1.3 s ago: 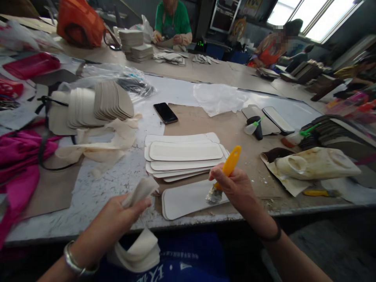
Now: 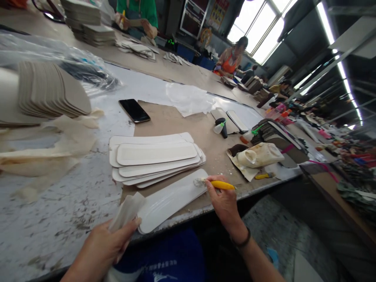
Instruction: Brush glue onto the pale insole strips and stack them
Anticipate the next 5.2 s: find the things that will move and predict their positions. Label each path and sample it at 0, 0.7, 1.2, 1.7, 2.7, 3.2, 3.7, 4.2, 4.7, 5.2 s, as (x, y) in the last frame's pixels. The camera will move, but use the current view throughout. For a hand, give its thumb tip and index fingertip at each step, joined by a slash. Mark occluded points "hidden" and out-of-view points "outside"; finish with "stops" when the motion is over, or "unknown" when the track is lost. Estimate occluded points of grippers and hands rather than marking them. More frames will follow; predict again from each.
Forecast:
yellow-handled glue brush: (216, 184) (208, 191) (205, 190) (173, 210) (196, 201) (181, 199) (157, 198) (185, 193) (204, 178) (200, 175)
bunch of thin pale strips: (122, 231) (119, 233) (116, 234) (127, 247) (142, 250) (116, 260) (122, 247) (127, 239) (134, 223) (132, 218)
thin pale strip: hidden hidden hidden hidden (172, 207) (189, 212) (192, 206) (181, 201) (172, 200) (171, 201)
right hand: (209, 180)/(207, 182) (201, 191)/(196, 189) (189, 190)/(183, 199) (144, 219)/(153, 217) (184, 195)/(180, 201) (175, 210)/(188, 211) (157, 210)/(165, 204) (185, 199)/(187, 197) (205, 180)/(206, 180) (202, 180)/(204, 179)

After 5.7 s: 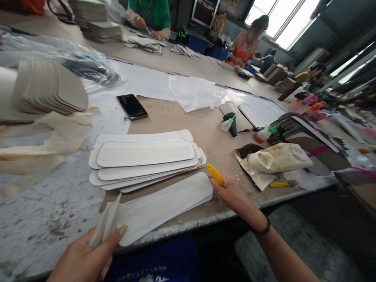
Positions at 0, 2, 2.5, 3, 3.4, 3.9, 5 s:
yellow-handled glue brush: (218, 178) (220, 180) (220, 144) (173, 205) (191, 204) (192, 217) (172, 212)
bunch of thin pale strips: hidden (49, 252) (58, 244) (85, 267) (86, 271) (96, 241) (90, 253)
pale rounded insole board: (164, 207) (150, 208) (145, 157) stops
thin pale strip: (164, 206) (152, 207) (145, 157) stops
right hand: (211, 178)/(212, 184) (200, 185)/(209, 193) (204, 140)/(210, 148) (168, 194)/(165, 203) (178, 198)/(182, 201) (184, 209)/(181, 208) (164, 208)/(164, 211)

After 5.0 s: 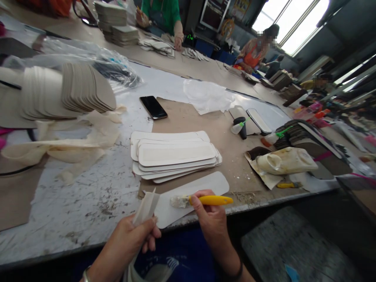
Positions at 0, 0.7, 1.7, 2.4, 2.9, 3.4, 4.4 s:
yellow-handled glue brush: (202, 201) (212, 207) (192, 214) (190, 195) (169, 196) (221, 183) (225, 175)
bunch of thin pale strips: (141, 227) (140, 224) (150, 250) (138, 237) (141, 228) (144, 223) hidden
thin pale strip: hidden hidden (176, 209) (202, 214) (197, 203) (192, 198) (188, 200)
left hand: (161, 215)/(159, 236) (161, 213)/(156, 229) (179, 222)/(172, 230) (160, 213)/(151, 228) (162, 206)/(153, 229) (162, 207)/(150, 233) unknown
right hand: (195, 197)/(194, 200) (205, 202)/(202, 205) (176, 207)/(176, 211) (186, 204)/(194, 212) (170, 203)/(175, 201) (220, 186)/(219, 189) (225, 179)/(227, 181)

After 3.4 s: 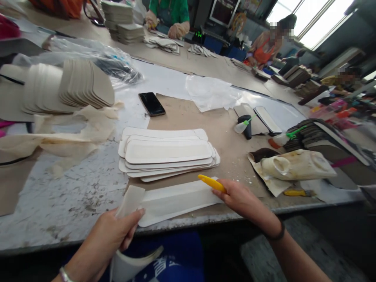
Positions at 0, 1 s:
yellow-handled glue brush: (216, 186) (222, 176)
right hand: (214, 189)/(214, 192) (221, 181)/(225, 184)

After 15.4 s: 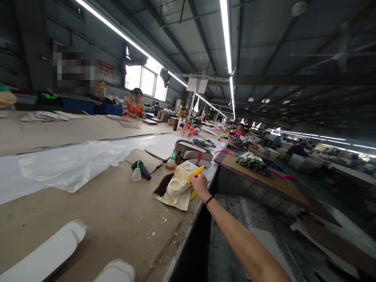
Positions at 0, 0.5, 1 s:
yellow-handled glue brush: (196, 173) (185, 189) outside
right hand: (188, 174)/(189, 172) (180, 186)/(180, 190) outside

